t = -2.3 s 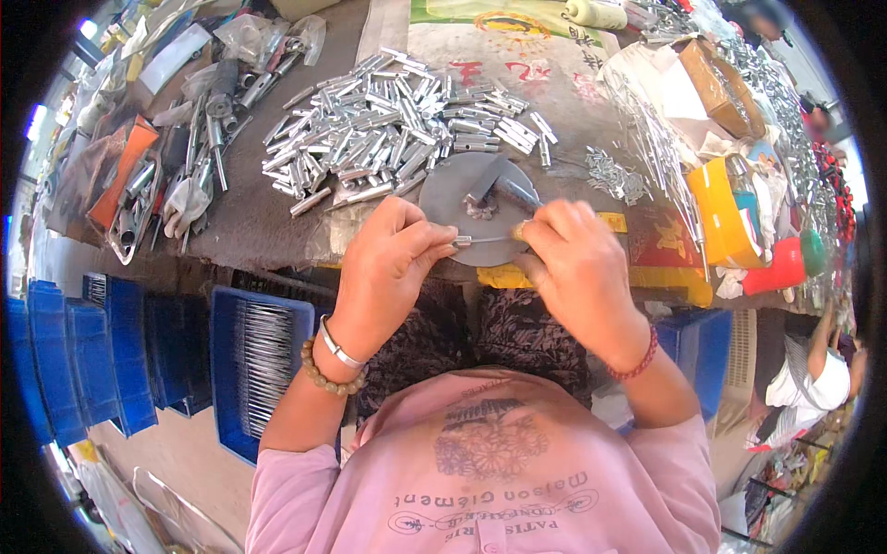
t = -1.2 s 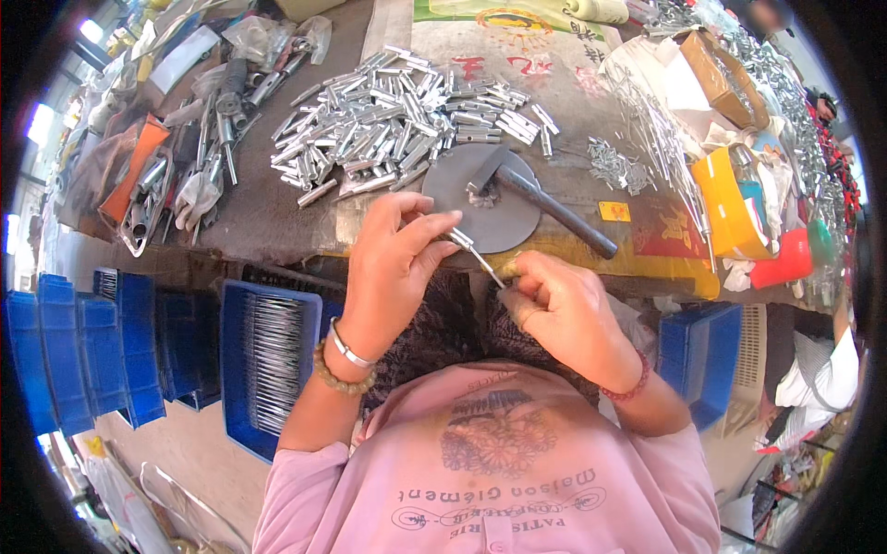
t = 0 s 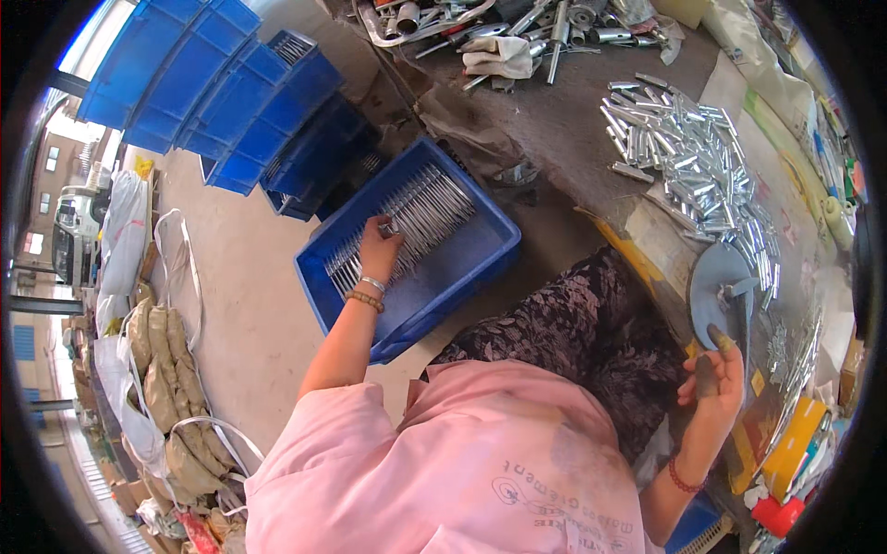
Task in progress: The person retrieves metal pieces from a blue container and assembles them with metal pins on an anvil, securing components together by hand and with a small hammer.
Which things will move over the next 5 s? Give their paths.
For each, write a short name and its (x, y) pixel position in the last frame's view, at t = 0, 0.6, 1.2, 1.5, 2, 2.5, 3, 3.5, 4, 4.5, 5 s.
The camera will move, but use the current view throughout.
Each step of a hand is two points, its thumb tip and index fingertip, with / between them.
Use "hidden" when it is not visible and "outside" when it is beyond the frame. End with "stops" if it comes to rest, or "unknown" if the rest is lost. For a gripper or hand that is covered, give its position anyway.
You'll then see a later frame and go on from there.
short metal sleeve: hidden hidden (658, 204) (680, 244) (697, 293) (695, 296) (694, 299) (688, 294) (694, 297) (682, 292) hidden
thin metal rod: hidden hidden hidden hidden (797, 333) (710, 319) (709, 319) (697, 313) hidden hidden hidden
left hand: (401, 237)/(388, 217) (383, 202)/(368, 193) (652, 211)/(658, 200) (669, 246)/(678, 237) (685, 298)/(694, 287) (686, 300)/(698, 289) (685, 298)/(697, 289) (677, 292)/(690, 287) (682, 292)/(694, 286) (670, 289)/(684, 283) (669, 280)/(683, 274)
right hand: (705, 355)/(712, 334) (690, 363)/(696, 340) (721, 389)/(734, 374) (798, 348)/(801, 333) (792, 341)/(798, 326) (717, 353)/(718, 348) (714, 351)/(715, 351) (721, 346)/(723, 342) (760, 370)/(770, 365) (750, 352)/(760, 350) (692, 296)/(714, 251)

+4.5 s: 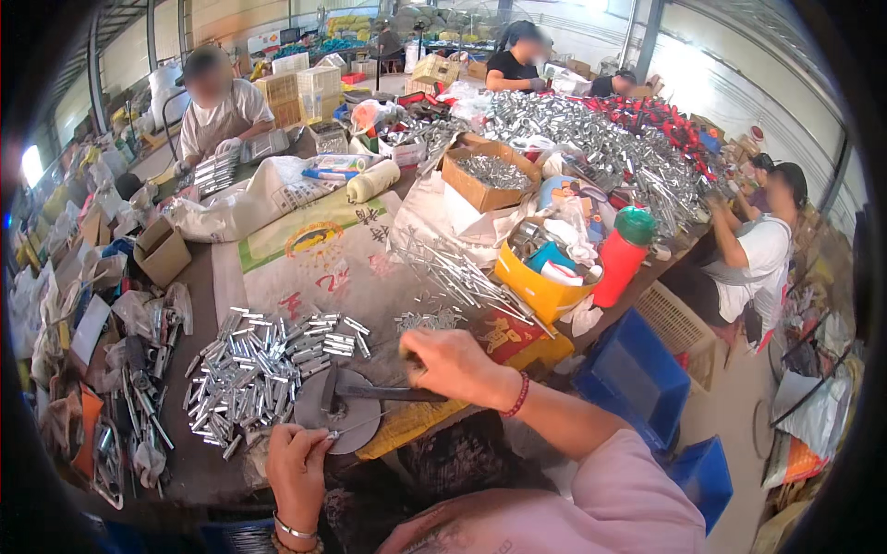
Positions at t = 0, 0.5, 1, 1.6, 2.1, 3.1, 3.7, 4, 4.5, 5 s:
small dark hammer: (377, 393) (377, 393) (377, 393) (377, 393) (349, 383) (352, 406) (387, 383) stops
thin metal rod: hidden hidden hidden hidden (357, 425) hidden (354, 433) (355, 449) (354, 459) (353, 456)
left hand: (326, 444)/(321, 436) (324, 439)/(317, 430) (325, 442)/(317, 433) (319, 444)/(313, 437) (327, 446)/(322, 435) (332, 436)/(326, 427) (322, 446)/(320, 435) (321, 454)/(320, 436) (309, 460)/(293, 434) (315, 459)/(288, 432)
right hand: (411, 364)/(411, 354) (326, 438)/(290, 416) (332, 443)/(301, 422) (335, 447)/(300, 427) (382, 400)/(358, 380) (401, 415)/(361, 406) (385, 433)/(386, 424) (383, 459)/(381, 448) (376, 472)/(364, 465) (375, 470)/(364, 464)

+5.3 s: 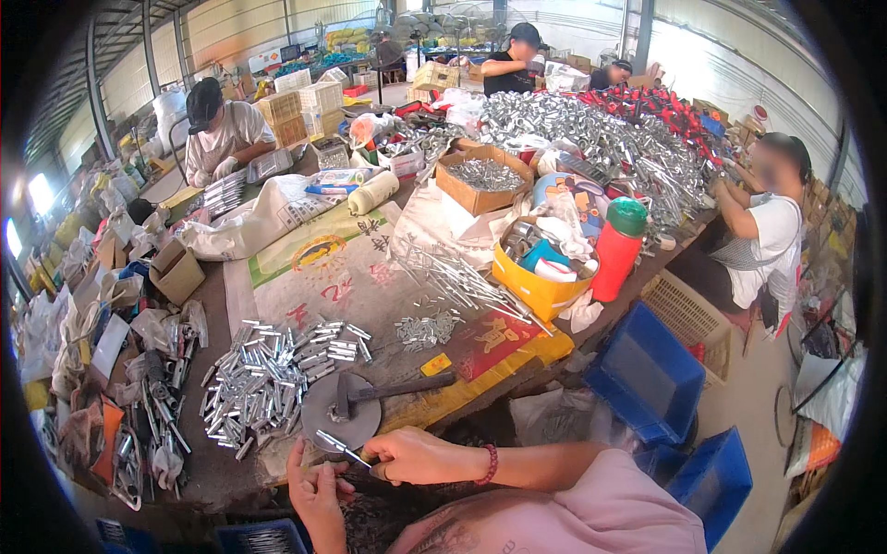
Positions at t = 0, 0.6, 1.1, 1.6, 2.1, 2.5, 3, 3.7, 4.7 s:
short metal sleeve: (331, 440) (342, 431) (346, 443) (290, 491) outside hidden hidden hidden hidden
thin metal rod: (359, 460) (368, 456) (372, 468) (330, 517) hidden hidden hidden hidden hidden
short metal sleeve: hidden hidden hidden hidden hidden hidden (241, 453) (256, 458) (301, 434)
bunch of thin metal rods: (455, 277) (455, 277) (455, 277) (455, 277) (455, 277) (455, 277) (455, 277) (455, 277) (433, 293)
left hand: (324, 462)/(295, 439) (332, 457)/(304, 433) (331, 461)/(307, 437) (301, 504)/(274, 489) outside outside (241, 458)/(230, 450) (258, 454)/(240, 433) (305, 436)/(292, 412)
right hand: (379, 470)/(369, 464) (393, 476)/(373, 466) (383, 485)/(378, 477) (387, 443)/(376, 428) (395, 405)/(386, 394) (383, 428)/(375, 417) (394, 453)/(374, 445) (409, 257)/(410, 247) (425, 286)/(426, 287)

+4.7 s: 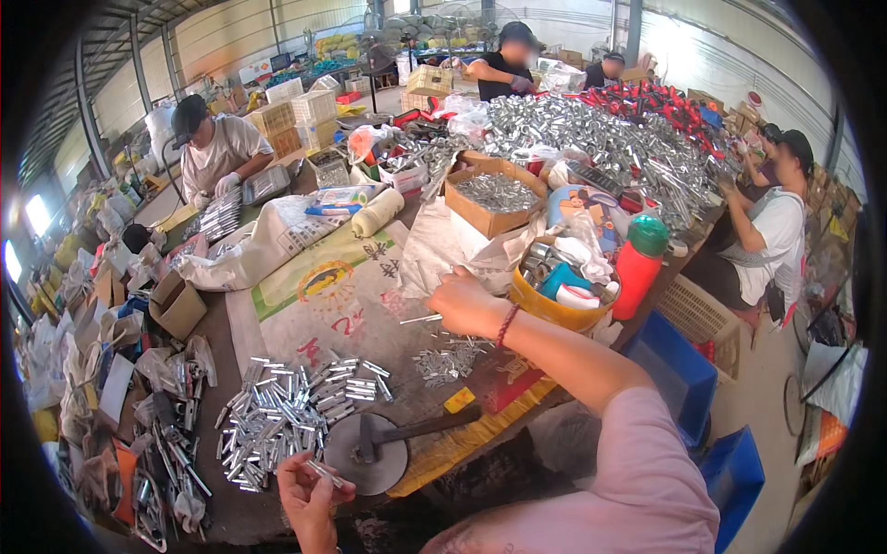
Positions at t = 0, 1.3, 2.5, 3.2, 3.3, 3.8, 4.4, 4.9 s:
short metal sleeve: (326, 474) (321, 466) (355, 474) (364, 470) (366, 472) (369, 466) (371, 473) (373, 476)
thin metal rod: hidden hidden (381, 416) (383, 460) (384, 460) (389, 455) (387, 467) (384, 471)
bunch of thin metal rods: (450, 319) (457, 330) (477, 317) stops
left hand: (330, 476)/(314, 451) (319, 468)/(301, 448) (358, 482)/(351, 470) (361, 481)/(354, 472) (362, 485)/(355, 476) (369, 477)/(360, 470) stops
right hand: (441, 310)/(442, 310) (418, 308)/(417, 299) (406, 419)/(394, 409) (411, 459)/(401, 454) (412, 458)/(403, 454) (419, 451)/(417, 451) (413, 459)/(408, 459) (406, 463)/(401, 463)

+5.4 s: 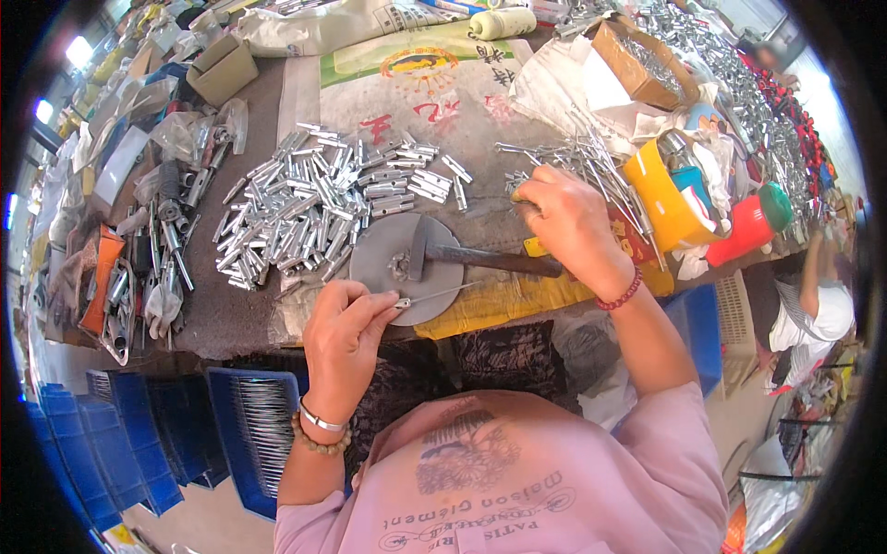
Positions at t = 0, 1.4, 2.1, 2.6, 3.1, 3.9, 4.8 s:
tiny metal pin: hidden hidden hidden (496, 220) (506, 213) hidden (408, 294)
right hand: (529, 206)/(524, 199) (473, 225)/(470, 223) (514, 211)/(500, 181) (514, 225)/(500, 186) (525, 218)/(504, 180) (510, 212)/(509, 205) (426, 287)/(400, 256)

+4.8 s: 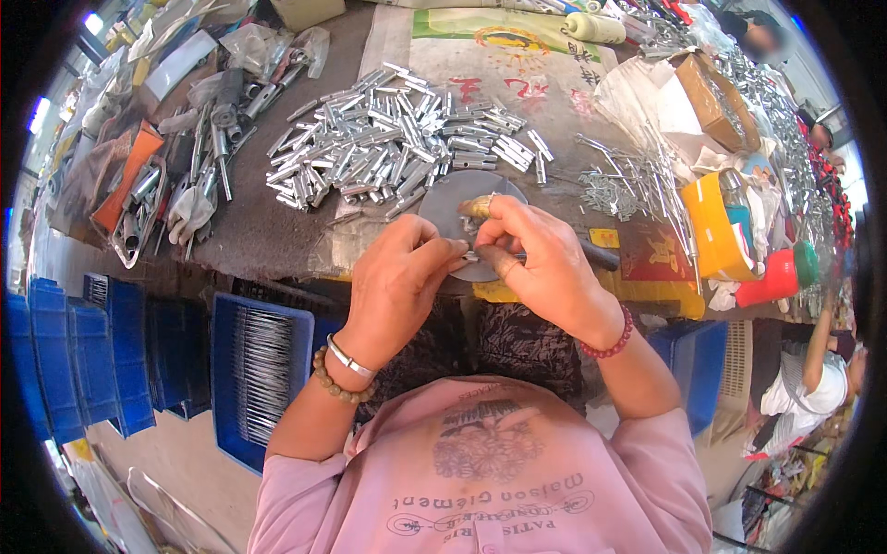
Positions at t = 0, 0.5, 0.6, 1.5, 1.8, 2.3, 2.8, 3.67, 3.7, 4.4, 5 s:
small dark hammer: (596, 255) (596, 255) (596, 255) (508, 221) (544, 236) stops
short metal sleeve: (467, 256) (467, 256) (466, 256) (465, 259) (462, 264) (462, 263) (372, 267) hidden hidden hidden hidden
thin metal rod: (502, 257) (499, 258) (498, 258) (499, 258) (492, 279) (479, 308) (401, 326) hidden hidden hidden hidden
short metal sleeve: hidden hidden hidden hidden hidden hidden hidden hidden hidden (296, 202) (350, 247)
left hand: (456, 264)/(457, 250) (454, 263)/(454, 251) (451, 263)/(454, 247) (443, 266)/(453, 246) (441, 269)/(452, 244) (447, 286)/(431, 243) (379, 292)/(349, 257) (249, 375)/(237, 377) (249, 373)/(238, 376) (300, 210)/(294, 191) (352, 250)/(366, 221)
right hand: (491, 249)/(477, 210) (494, 263)/(474, 230) (529, 248)/(511, 212) (544, 258)/(525, 225) (519, 296)/(525, 288) (483, 343)/(489, 321) (512, 297)/(513, 261) (525, 274)/(523, 245) (524, 276)/(523, 246) (532, 311)/(527, 287) (647, 215)/(649, 210)

